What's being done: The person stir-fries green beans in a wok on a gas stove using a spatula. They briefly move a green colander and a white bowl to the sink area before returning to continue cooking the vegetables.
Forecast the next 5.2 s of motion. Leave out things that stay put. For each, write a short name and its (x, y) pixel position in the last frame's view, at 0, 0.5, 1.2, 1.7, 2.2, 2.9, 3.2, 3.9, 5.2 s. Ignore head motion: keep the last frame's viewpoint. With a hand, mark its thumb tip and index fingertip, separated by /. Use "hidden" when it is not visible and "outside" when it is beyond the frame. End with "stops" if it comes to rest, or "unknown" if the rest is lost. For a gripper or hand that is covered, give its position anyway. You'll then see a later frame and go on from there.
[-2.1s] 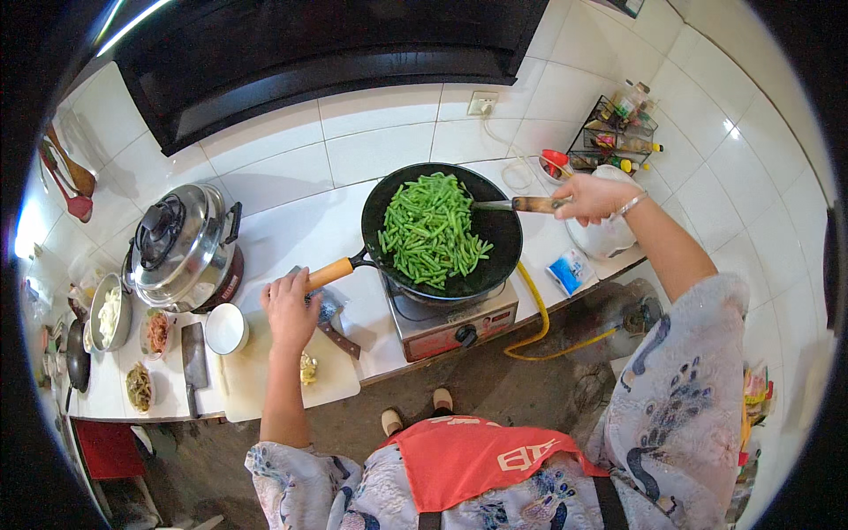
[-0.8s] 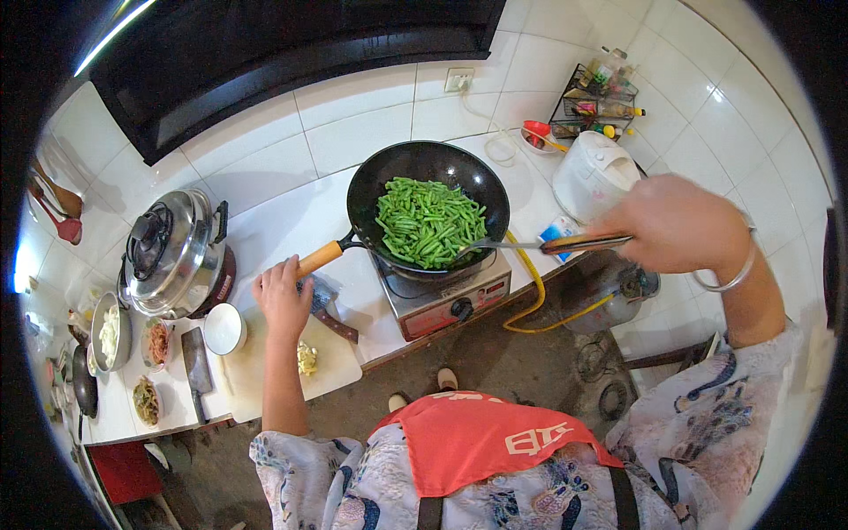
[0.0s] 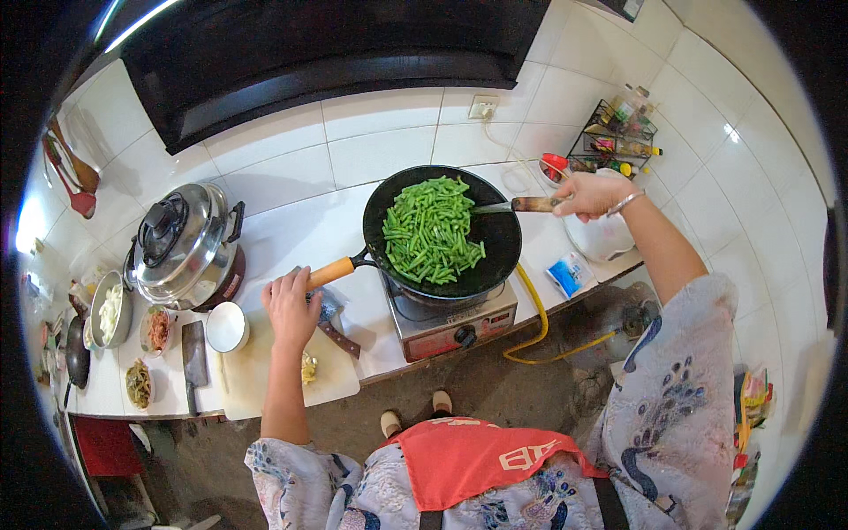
metal spatula with wooden handle: (514, 205) (510, 177) (548, 250) (509, 224) (511, 205) (462, 196) (502, 255) (513, 222) (464, 229)
right hand: (562, 213)/(568, 214) (566, 188)/(551, 175) (642, 255)/(609, 248) (580, 221)/(563, 212) (562, 213)/(567, 216) (539, 191)/(507, 190) (584, 256)/(548, 250) (585, 222)/(578, 218) (546, 224)/(503, 226)

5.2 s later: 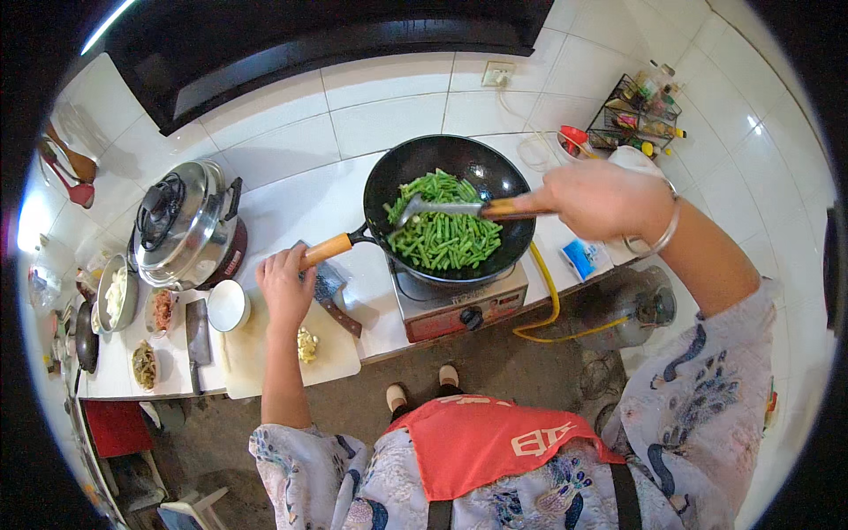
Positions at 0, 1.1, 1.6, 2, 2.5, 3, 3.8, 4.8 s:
metal spatula with wooden handle: (477, 208) (563, 180) (549, 162) (472, 184) (553, 263) (525, 194) (549, 249) (539, 229)
right hand: (569, 209)/(521, 207) (612, 187)/(618, 194) (613, 179)/(596, 163) (562, 185)/(514, 176) (665, 269)/(631, 263) (618, 210)/(574, 191) (627, 283)/(602, 265) (598, 278)/(580, 259)

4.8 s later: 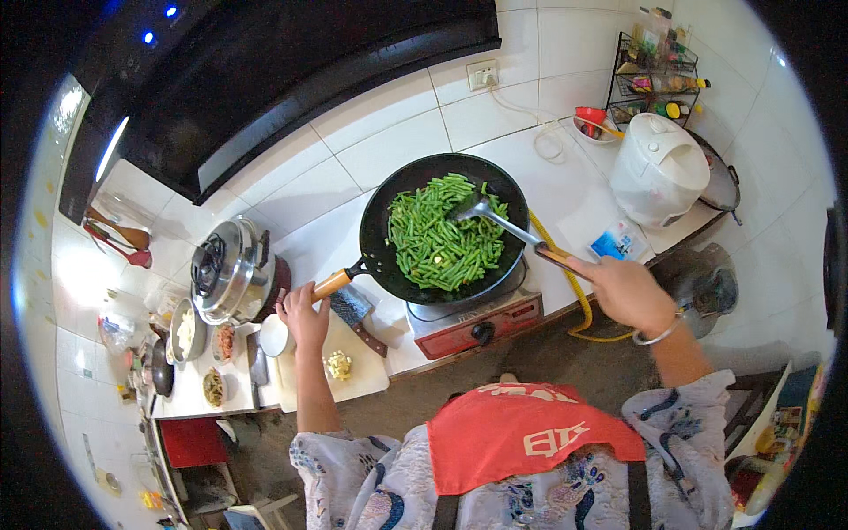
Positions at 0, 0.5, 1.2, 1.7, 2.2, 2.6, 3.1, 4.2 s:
metal spatula with wooden handle: (525, 237) (533, 253) (512, 276) (503, 229) (468, 211) (506, 248) (522, 243) (506, 256)
left hand: (327, 300)/(313, 284) (326, 299)/(314, 284) (333, 299)/(319, 282) (344, 294)/(328, 272) stops
right hand: (602, 282)/(578, 262) (608, 298)/(587, 274) (583, 330)/(576, 304) (552, 277)/(542, 248) (542, 236)/(520, 216) (597, 251)/(574, 238) (613, 257)/(593, 242) (544, 309)/(532, 301)

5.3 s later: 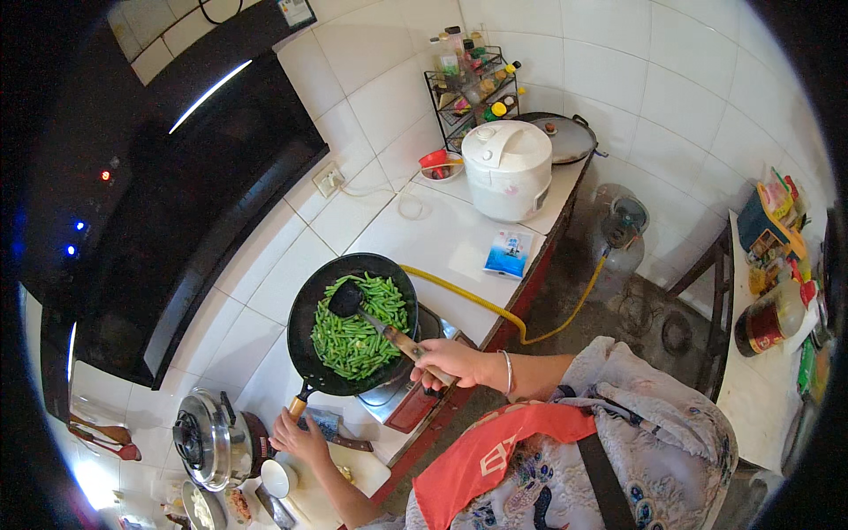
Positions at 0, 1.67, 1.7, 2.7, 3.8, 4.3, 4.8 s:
black wok with wooden handle: (352, 325) (354, 324) (355, 325) (351, 326) (339, 338) (341, 341) (347, 326)
metal spatula with wooden handle: (388, 333) (394, 324) (391, 324) (438, 334) (405, 323) (404, 315) (396, 325)
left hand: (307, 420)/(282, 410) (309, 416)/(286, 410) (310, 417)/(287, 410) (313, 410)/(288, 404) (320, 407)/(290, 398) stops
right hand: (414, 361)/(410, 360) (449, 343)/(431, 348) (443, 342)/(427, 347) (525, 323)/(499, 309) (483, 339)/(463, 318) (487, 325)/(464, 307) (471, 334)/(443, 307)

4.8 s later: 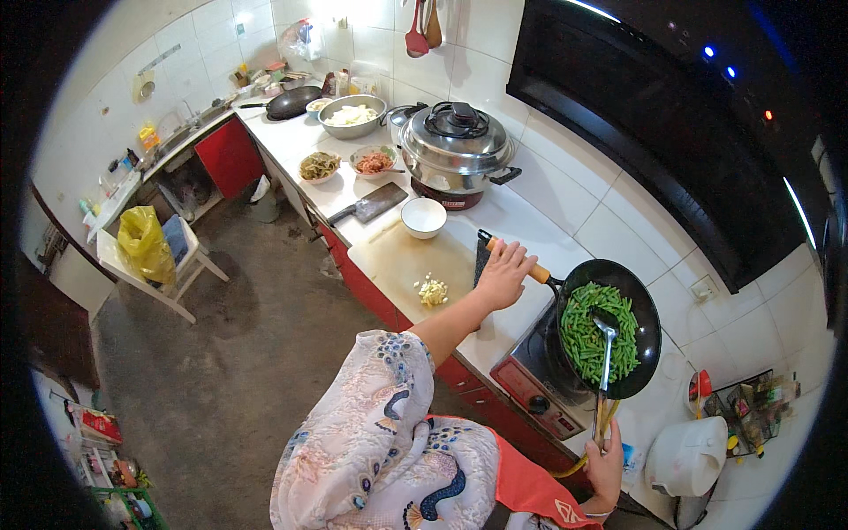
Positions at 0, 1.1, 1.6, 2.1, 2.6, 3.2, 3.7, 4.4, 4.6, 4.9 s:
metal spatula with wooden handle: (606, 375) (604, 373) (638, 385) (650, 368) (610, 379) (625, 410) (628, 371) (612, 386) (595, 384) (611, 396)
left hand: (522, 286)/(535, 257) (518, 288)/(534, 257) (524, 276)/(529, 264) (514, 274)/(522, 255) (508, 272)/(517, 253) stops
right hand: (591, 445)/(614, 418) (585, 438)/(613, 406) (637, 450)/(653, 423) (647, 406)/(651, 390) (623, 443)/(625, 414) (627, 478)/(637, 452) (617, 435)/(631, 410) (587, 446)/(604, 423) (573, 443)/(589, 421) (581, 452)/(601, 433)

